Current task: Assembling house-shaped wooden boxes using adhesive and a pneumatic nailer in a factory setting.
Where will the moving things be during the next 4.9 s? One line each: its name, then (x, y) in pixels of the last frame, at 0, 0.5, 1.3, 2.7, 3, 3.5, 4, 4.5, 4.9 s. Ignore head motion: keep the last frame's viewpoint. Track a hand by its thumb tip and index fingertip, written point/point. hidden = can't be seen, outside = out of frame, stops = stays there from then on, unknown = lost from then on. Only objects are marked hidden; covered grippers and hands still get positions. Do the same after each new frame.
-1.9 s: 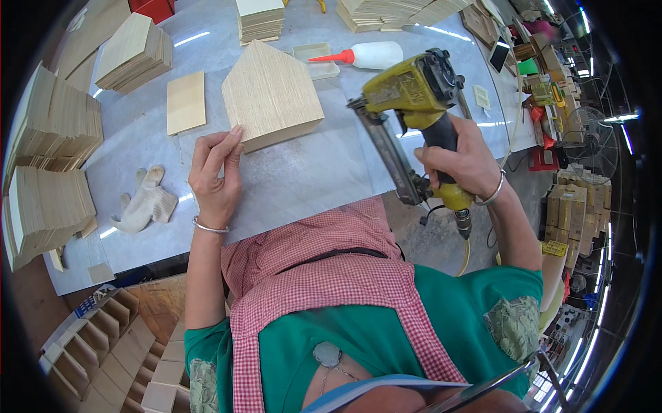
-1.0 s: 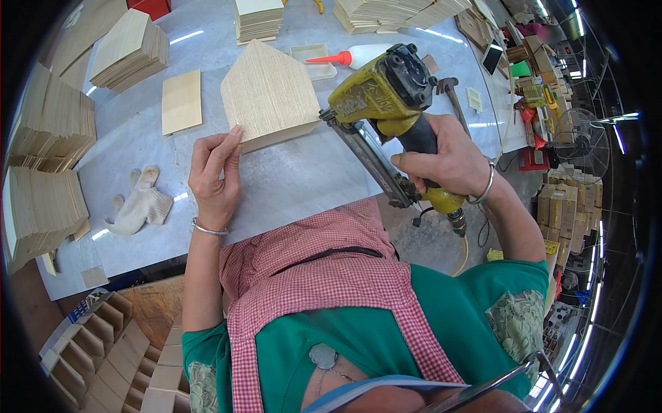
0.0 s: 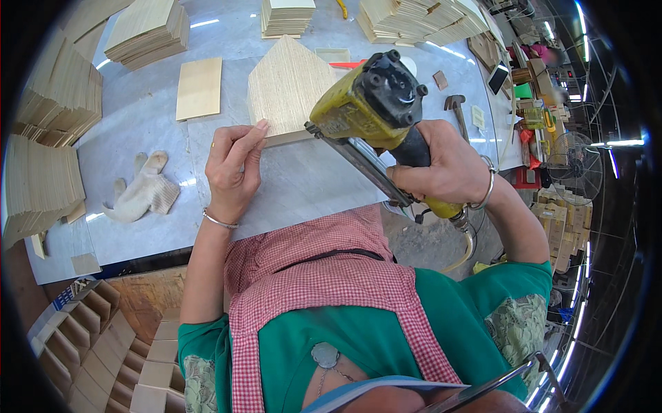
yellow pneumatic nailer: (374, 119) (335, 117) (346, 111) (386, 104) (386, 102) (385, 98) (322, 41) (305, 41) (311, 46)
house-shaped wooden box: (290, 89) (276, 86) (279, 87) (294, 95) (293, 95) (284, 91) (283, 97) stops
left hand: (260, 140)/(264, 123) (247, 149)/(263, 120) (249, 146)/(260, 114) (268, 79)/(280, 83) (269, 86)/(277, 83) (276, 119)/(266, 96) (275, 118)/(266, 103) (276, 119)/(265, 105) (276, 118)/(261, 108)
right hand: (400, 175)/(401, 163) (364, 178)/(364, 158) (372, 171)/(378, 162) (418, 165)/(418, 157) (419, 166)/(418, 160) (421, 163)/(418, 145) (357, 88)/(365, 71) (348, 80)/(349, 61) (359, 84)/(355, 58)

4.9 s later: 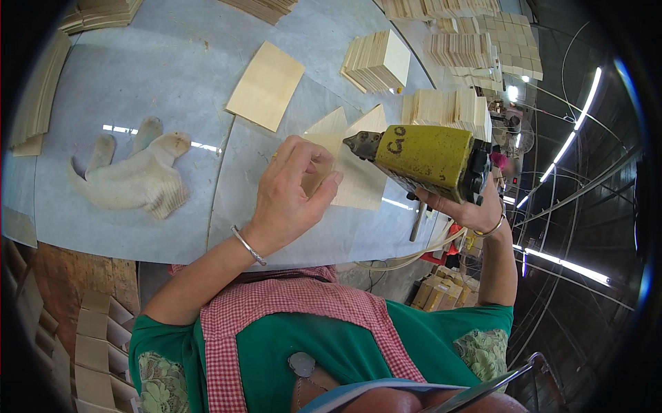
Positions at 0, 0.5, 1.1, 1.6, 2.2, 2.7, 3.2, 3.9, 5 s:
yellow pneumatic nailer: (424, 162) (423, 161) (417, 191) (415, 194) (415, 203) (430, 204) (424, 205) (417, 223) (417, 223)
house-shaped wooden box: (350, 167) (350, 166) (349, 150) (348, 151) (350, 151) (356, 151) (356, 160) (327, 138) (355, 176)
left hand: (334, 176)/(325, 159) (334, 178)/(324, 159) (330, 179)/(319, 157) (327, 181)/(317, 154) (327, 193)/(311, 162) (329, 190)/(330, 161) (327, 187)/(320, 168) (302, 141)/(295, 125) (326, 210)/(355, 197)
right hand: (422, 201)/(426, 174) (421, 203)/(426, 178) (415, 232)/(417, 211) (417, 235)/(420, 210) (424, 234)/(429, 213) (421, 236)/(424, 212) (411, 217)/(419, 215) (388, 194)/(395, 179) (346, 198)/(343, 185)

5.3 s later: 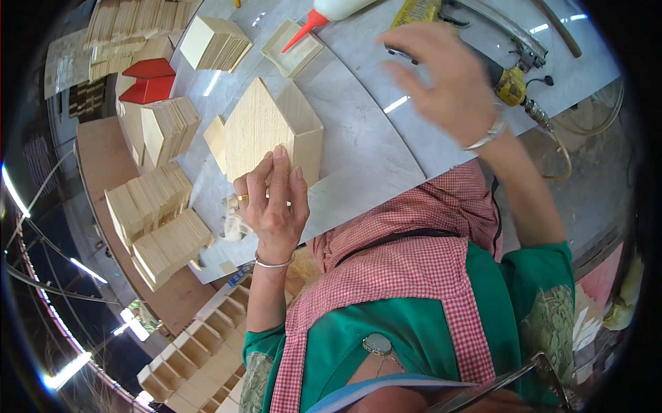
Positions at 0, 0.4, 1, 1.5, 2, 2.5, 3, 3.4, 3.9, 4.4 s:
yellow pneumatic nailer: (471, 43) (452, 26) (302, 118) (297, 119) (298, 153) (298, 158) (365, 121) (488, 17) (455, 22) (444, 39)
house-shaped wooden box: (269, 132) (262, 131) (260, 132) (259, 133) (257, 148) (260, 145) (259, 139) (274, 124) (215, 136) (223, 139)
left hand: (292, 171)/(281, 148) (302, 160)/(289, 140) (311, 157)/(293, 138) (310, 156)/(291, 138) (276, 166)/(269, 145) (277, 167)/(270, 143) (300, 160)/(274, 137) (321, 135)/(266, 103) (186, 173)/(211, 127) (193, 186)/(215, 130)
right hand: (392, 68)/(388, 43) (473, 60)/(470, 14) (346, 170)/(379, 120) (345, 164)/(371, 122) (349, 199)/(361, 159) (346, 205)/(363, 175) (406, 176)/(417, 137) (502, 52)/(515, 34) (461, 56)/(473, 9) (345, 118)/(351, 90)

